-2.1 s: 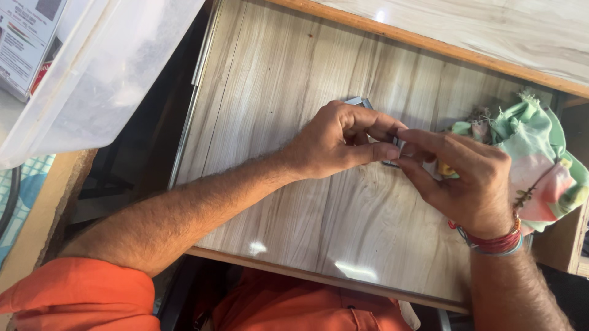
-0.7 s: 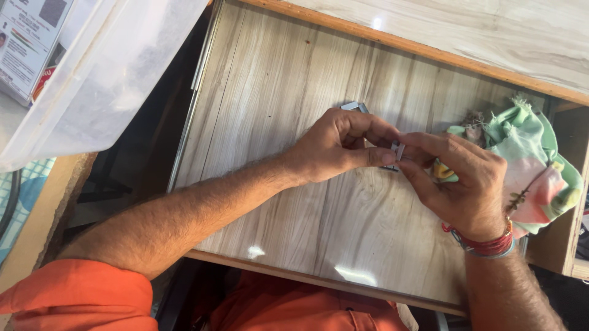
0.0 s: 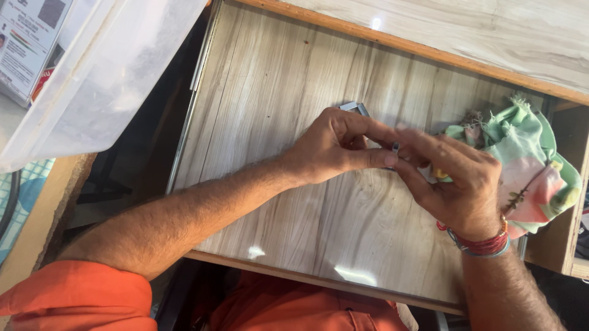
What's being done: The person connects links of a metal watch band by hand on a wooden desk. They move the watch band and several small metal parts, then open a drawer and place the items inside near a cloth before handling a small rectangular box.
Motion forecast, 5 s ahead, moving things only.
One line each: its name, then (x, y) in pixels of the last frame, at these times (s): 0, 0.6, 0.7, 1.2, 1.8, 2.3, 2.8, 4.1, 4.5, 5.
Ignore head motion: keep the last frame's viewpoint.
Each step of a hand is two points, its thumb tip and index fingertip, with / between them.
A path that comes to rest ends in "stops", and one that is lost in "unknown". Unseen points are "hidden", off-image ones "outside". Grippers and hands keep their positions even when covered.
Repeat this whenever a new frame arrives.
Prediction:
small cardboard staple box tray: (387, 166) (387, 166) (387, 166) (400, 160) (396, 159) stops
silver staple strip: (396, 148) (400, 153) (401, 153) (434, 149) (408, 161) (406, 162) (404, 163) (401, 159) stops
left hand: (389, 162)/(399, 146) (396, 170)/(408, 151) (393, 168)/(404, 152) (395, 163)/(398, 140) (388, 175)/(383, 151) (384, 174)/(382, 148) stops
right hand: (392, 156)/(405, 125) (395, 163)/(409, 144) (395, 161)/(407, 141) (435, 167)/(445, 135) (410, 173)/(410, 147) (407, 177)/(410, 150) (404, 180)/(409, 150) (413, 176)/(413, 166) (412, 175)/(407, 156) (415, 170)/(408, 151)

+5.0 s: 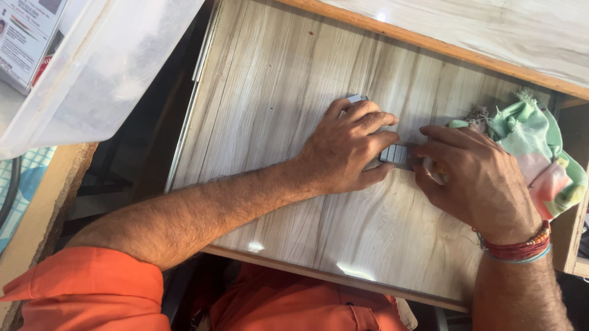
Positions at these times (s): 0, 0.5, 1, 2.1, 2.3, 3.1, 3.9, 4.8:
silver staple strip: (354, 98) (354, 98) (354, 98) (352, 86) (351, 84) (365, 93) (377, 106) (379, 113)
silver staple strip: (365, 102) (365, 102) (365, 102) (365, 93) (373, 96) (408, 112) (403, 110) (387, 113)
left hand: (389, 170)/(388, 141) (347, 115)/(360, 86) (348, 111)/(352, 85) (358, 94)/(353, 89) (354, 94)/(359, 67) (372, 107)/(382, 86) (372, 110)/(388, 101) (372, 114)/(384, 109)
right hand: (420, 166)/(413, 147) (436, 145)/(436, 134) (400, 135)/(398, 124) (367, 102)/(370, 97) (371, 98)/(374, 95) (407, 123)/(411, 107) (398, 118)/(407, 104) (385, 120)/(392, 107)

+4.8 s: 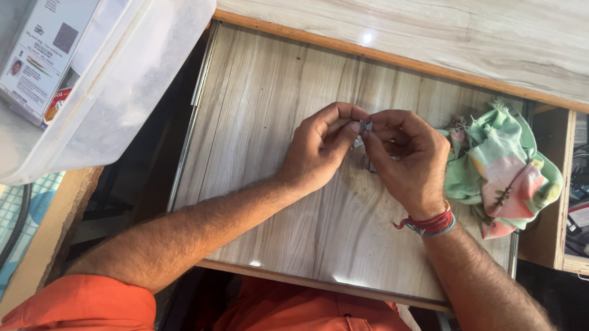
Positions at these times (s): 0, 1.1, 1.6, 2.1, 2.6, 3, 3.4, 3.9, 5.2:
small cardboard staple box tray: (372, 165) (372, 165) (372, 165) (372, 165) (372, 165) (372, 165) (389, 163) (386, 161) (385, 159)
silver staple strip: (362, 126) (370, 126) (371, 130) (373, 134) (375, 138) (416, 151) (411, 165) (404, 161) (396, 157)
silver staple strip: (369, 126) (372, 125) (374, 129) (375, 134) (376, 138) (417, 151) (411, 165) (404, 161) (396, 157)
left hand: (355, 128)/(366, 122) (365, 136)/(372, 118) (364, 133)/(372, 112) (366, 137)/(375, 112) (369, 146)/(376, 114) (381, 177)/(388, 130) (377, 177)/(373, 149) (372, 174)/(375, 153) (373, 174)/(375, 152)
right hand: (368, 133)/(373, 120) (375, 137)/(378, 124) (373, 142)/(376, 118) (369, 145)/(376, 124) (374, 156)/(380, 128) (417, 162)/(418, 139) (409, 181)/(411, 154) (406, 175)/(404, 152) (407, 170)/(408, 145)

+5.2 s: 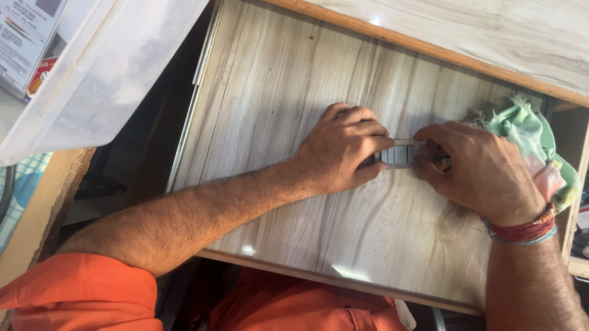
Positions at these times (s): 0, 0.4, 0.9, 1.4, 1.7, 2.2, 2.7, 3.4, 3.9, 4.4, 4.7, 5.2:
silver staple strip: hidden hidden hidden hidden hidden (369, 120) (383, 109) (379, 101) (364, 88) (362, 94) (359, 96) (364, 96)
left hand: (383, 169)/(386, 146) (382, 168)/(388, 145) (382, 169)/(387, 147) (382, 168)/(389, 144) (391, 161)/(394, 131) (336, 101)/(356, 91) (339, 105)/(354, 93) (372, 109)/(376, 97) (360, 87)/(366, 85) (361, 86)/(369, 95) (357, 85)/(366, 94) (348, 81)/(356, 89)
right hand: (419, 167)/(421, 140) (416, 159)/(421, 135) (418, 155)/(421, 139) (419, 154)/(421, 138) (421, 148)/(426, 126) (393, 125)/(387, 108) (385, 116)/(379, 107) (386, 99)/(389, 93) (363, 143)/(363, 128) (365, 131)/(366, 119) (364, 138)/(365, 125) (378, 130)/(376, 119)

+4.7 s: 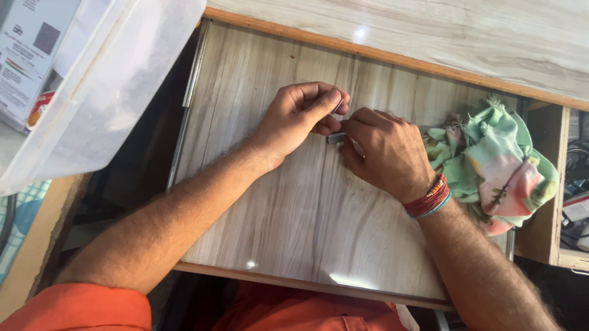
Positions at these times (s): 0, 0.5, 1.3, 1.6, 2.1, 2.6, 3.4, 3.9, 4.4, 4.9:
silver staple strip: (338, 106) (342, 106) (350, 106) (351, 109) (354, 109) stops
silver staple strip: hidden (348, 128) (352, 106) (354, 109) (359, 108) (364, 105) (361, 108) stops
left hand: (335, 95)/(345, 103) (327, 92)/(336, 99) (346, 114)/(352, 107) (347, 113)/(357, 104) (348, 121)/(359, 101) (351, 118)/(361, 105) (350, 115)/(360, 95) (352, 117)/(362, 101) (349, 118)/(359, 98) (354, 119)/(370, 105)
right hand: (346, 145)/(346, 133) (359, 136)/(356, 126) (355, 121)/(356, 111) (355, 118)/(358, 110) (363, 115)/(368, 111) (362, 116)/(365, 113) (361, 119)/(366, 117) (363, 120)/(364, 113) (360, 113)/(363, 113) (360, 112)/(371, 113)

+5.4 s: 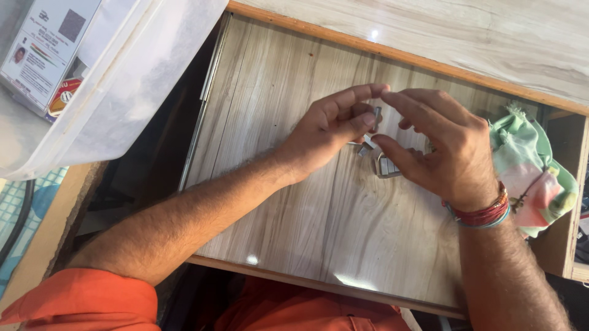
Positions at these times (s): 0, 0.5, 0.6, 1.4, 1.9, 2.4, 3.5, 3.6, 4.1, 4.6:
silver staple strip: (376, 118) (378, 122) (378, 123) (396, 160) (400, 163) (399, 162) (397, 162) (397, 162) (397, 162) hidden
silver staple strip: (377, 118) (379, 122) (379, 123) (396, 160) (400, 163) (399, 162) (397, 162) (397, 162) (397, 162) hidden
silver staple strip: (353, 140) (353, 140) (353, 140) (353, 140) (353, 140) (353, 140) (364, 121) (366, 119) (349, 128) (382, 127)
silver staple strip: (369, 141) (369, 141) (369, 141) (369, 141) (369, 141) (369, 141) (384, 123) (403, 123) (414, 120) (386, 127)
left hand: (373, 119)/(388, 91) (373, 129)/(386, 99) (374, 128)/(387, 97) (364, 108)/(370, 85) (362, 107)/(369, 87) (358, 111)/(363, 91) (364, 126)/(360, 120) (361, 125)/(357, 119) (371, 143)/(371, 126) (376, 137)/(385, 129)
right hand: (375, 135)/(385, 95) (375, 141)/(381, 106) (378, 139)/(382, 107) (400, 172)/(395, 150) (400, 176)/(393, 150) (403, 176)/(397, 151) (395, 131)/(394, 128) (408, 125)/(404, 125) (420, 126)/(418, 109) (391, 132)/(394, 119)

